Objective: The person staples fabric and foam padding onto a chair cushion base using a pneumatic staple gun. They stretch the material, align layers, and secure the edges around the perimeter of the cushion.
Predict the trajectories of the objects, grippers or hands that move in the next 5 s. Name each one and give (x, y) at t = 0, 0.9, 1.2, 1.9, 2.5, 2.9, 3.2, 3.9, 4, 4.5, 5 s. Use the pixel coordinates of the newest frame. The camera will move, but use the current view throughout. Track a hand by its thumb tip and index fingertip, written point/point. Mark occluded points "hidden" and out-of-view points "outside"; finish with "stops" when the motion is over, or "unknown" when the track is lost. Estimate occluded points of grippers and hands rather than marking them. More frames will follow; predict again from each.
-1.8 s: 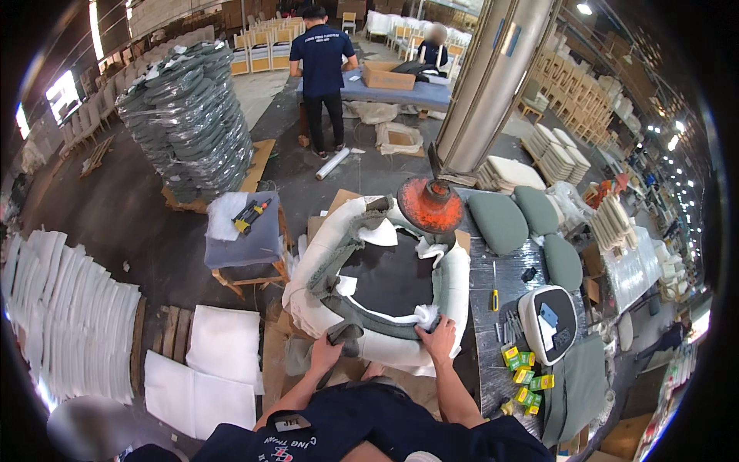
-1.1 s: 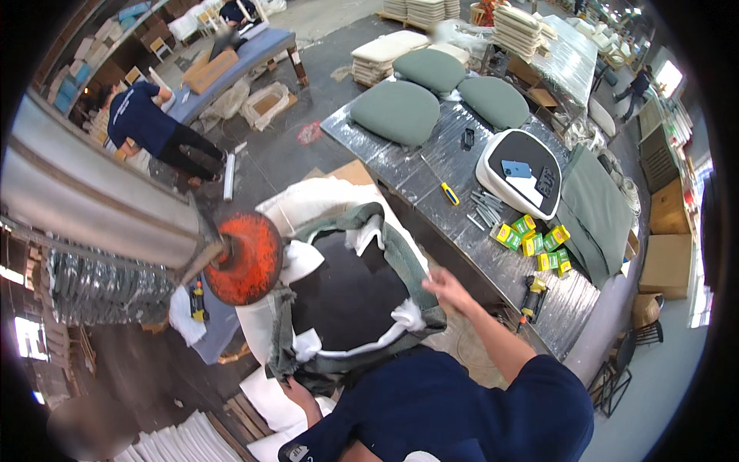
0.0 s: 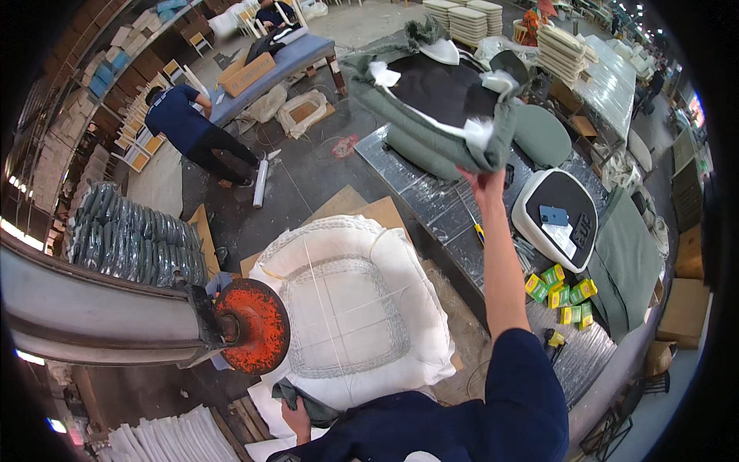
green fabric-wrapped seat cushion with black base: (436, 98) (408, 175) stops
green fabric sheet: (306, 404) (339, 388) (331, 386) (282, 368) (190, 268) (146, 273) (248, 375) (303, 318) (241, 270) (241, 227) (351, 290)
left hand: (298, 399)/(286, 397) (326, 398)/(321, 398) (305, 416)/(302, 401) (165, 407)/(157, 392) (115, 362)/(110, 346) (53, 374)/(49, 367) (152, 436)/(147, 432) (192, 348)/(182, 336) (124, 300)/(120, 293) (192, 326)/(197, 317) (279, 384)/(273, 375)
right hand: (493, 159)/(480, 149) (394, 332)/(390, 314) (306, 414)/(295, 397) (165, 415)/(156, 395) unknown

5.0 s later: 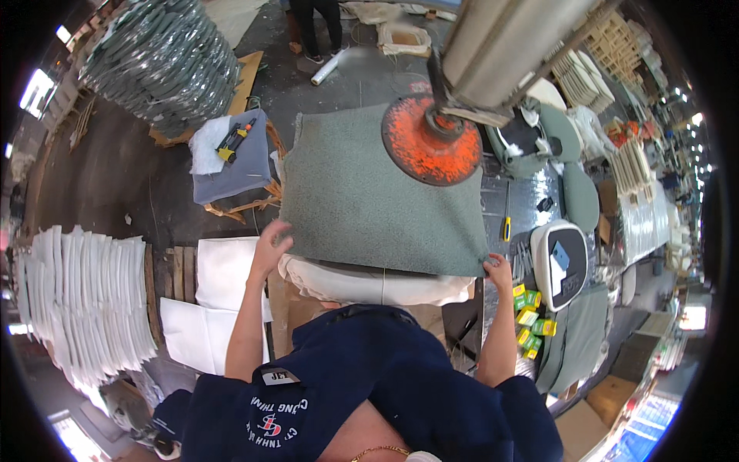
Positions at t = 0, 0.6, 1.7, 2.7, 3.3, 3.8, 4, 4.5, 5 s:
green fabric sheet: (381, 196) (378, 212) (379, 208) (372, 217) (374, 206) stops
left hand: (288, 237)/(283, 225) (270, 244)/(261, 247) (280, 251)/(272, 246) (283, 250)/(274, 244) (299, 257)/(284, 233) (306, 277)/(299, 262) (269, 304)/(265, 297) (243, 375)/(245, 375) (228, 335)/(229, 331)
right hand: (481, 260)/(487, 253) (472, 269)/(477, 261) (466, 275)/(473, 276) (466, 270)/(476, 277) (466, 263)/(476, 253) (394, 278)/(394, 270) (366, 287)/(366, 282) (375, 287)/(382, 277) (375, 285)/(384, 276)

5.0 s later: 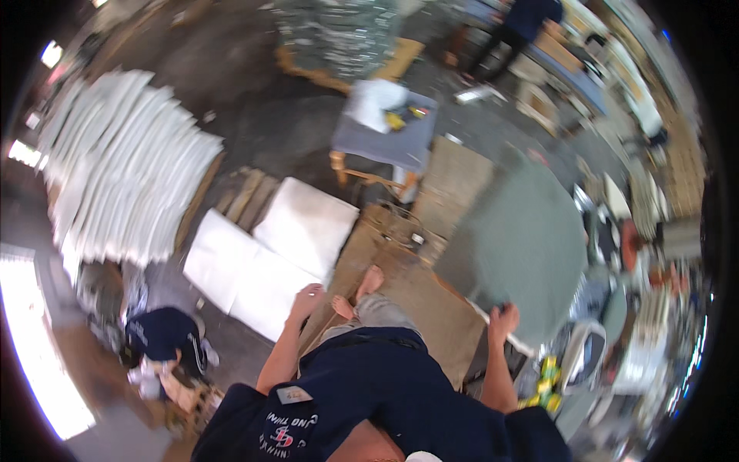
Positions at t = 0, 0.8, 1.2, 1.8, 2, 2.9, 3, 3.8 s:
left hand: (321, 293)/(320, 288) (338, 267)/(335, 266) (331, 279)/(327, 276) (330, 272)/(327, 272) (334, 274)/(330, 273) (297, 270)/(295, 268) (290, 280)/(288, 278) (264, 305)/(258, 293)
right hand: (497, 309)/(507, 305) (489, 288)/(501, 287) (484, 291)/(493, 287) (485, 291)/(493, 286) (489, 291)/(498, 287) (409, 262)/(413, 258) (360, 260)/(365, 259) (326, 249)/(333, 255)

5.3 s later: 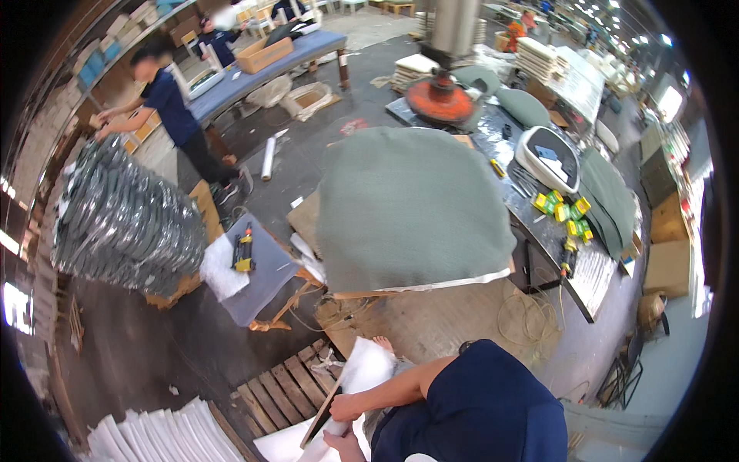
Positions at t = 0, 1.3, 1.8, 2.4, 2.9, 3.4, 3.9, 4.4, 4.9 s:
black seat board with white foam padding: (352, 393) (285, 399) (285, 399) (285, 399) (285, 399) (285, 399) (285, 399) (285, 399) (293, 405)
left hand: (320, 426)/(329, 417) (449, 448)/(447, 447) (344, 441)/(342, 438) (352, 453)/(353, 450) outside outside outside outside outside
right hand: (348, 416)/(345, 414) (507, 347)/(506, 341) (422, 332)/(419, 330) (353, 341)/(352, 337) outside outside outside (304, 410)/(310, 402) (322, 389)/(334, 385)

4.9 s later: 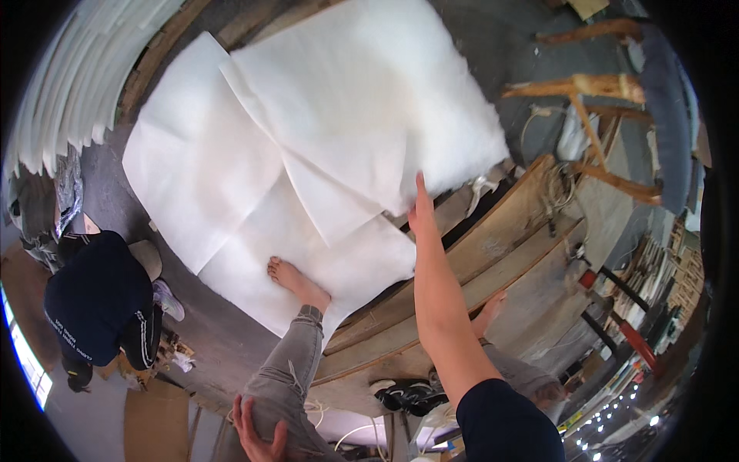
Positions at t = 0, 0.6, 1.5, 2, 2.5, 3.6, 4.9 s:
black seat board with white foam padding: (369, 110) (379, 98) (350, 90) (369, 103) (394, 128) (428, 109) hidden
left hand: (284, 424)/(249, 398) (278, 422)/(239, 398) (254, 413)/(221, 390) (261, 415)/(228, 389) (267, 416)/(232, 391) (274, 416)/(242, 390) unknown
right hand: (420, 175)/(413, 187) (405, 147)/(406, 152) (408, 124)/(395, 129) (405, 155)/(393, 160) (425, 183)/(420, 188) (431, 158)/(444, 142) unknown

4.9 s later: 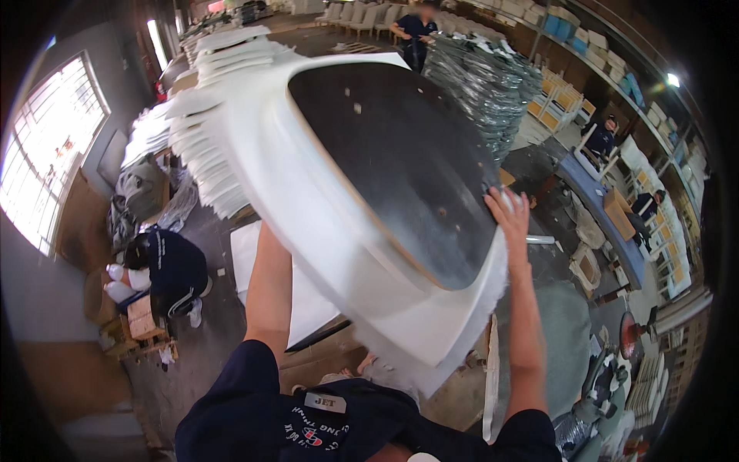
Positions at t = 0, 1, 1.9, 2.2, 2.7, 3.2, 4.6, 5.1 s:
black seat board with white foam padding: (381, 185) (462, 223) (544, 347) (535, 351) (538, 354) stops
left hand: (295, 152)/(306, 137) (398, 235)/(391, 222) (522, 294)/(519, 285) (516, 304)/(513, 294) (516, 321)/(510, 303) (517, 326)/(506, 322) (513, 328)/(499, 326) (520, 331)/(507, 328)
right hand: (496, 218)/(484, 197) (523, 288)/(516, 279) (517, 409)/(518, 403) (513, 412)/(512, 410) (515, 427)/(513, 424) (536, 417)/(533, 414) (535, 420)/(527, 419) (526, 424)/(511, 431)

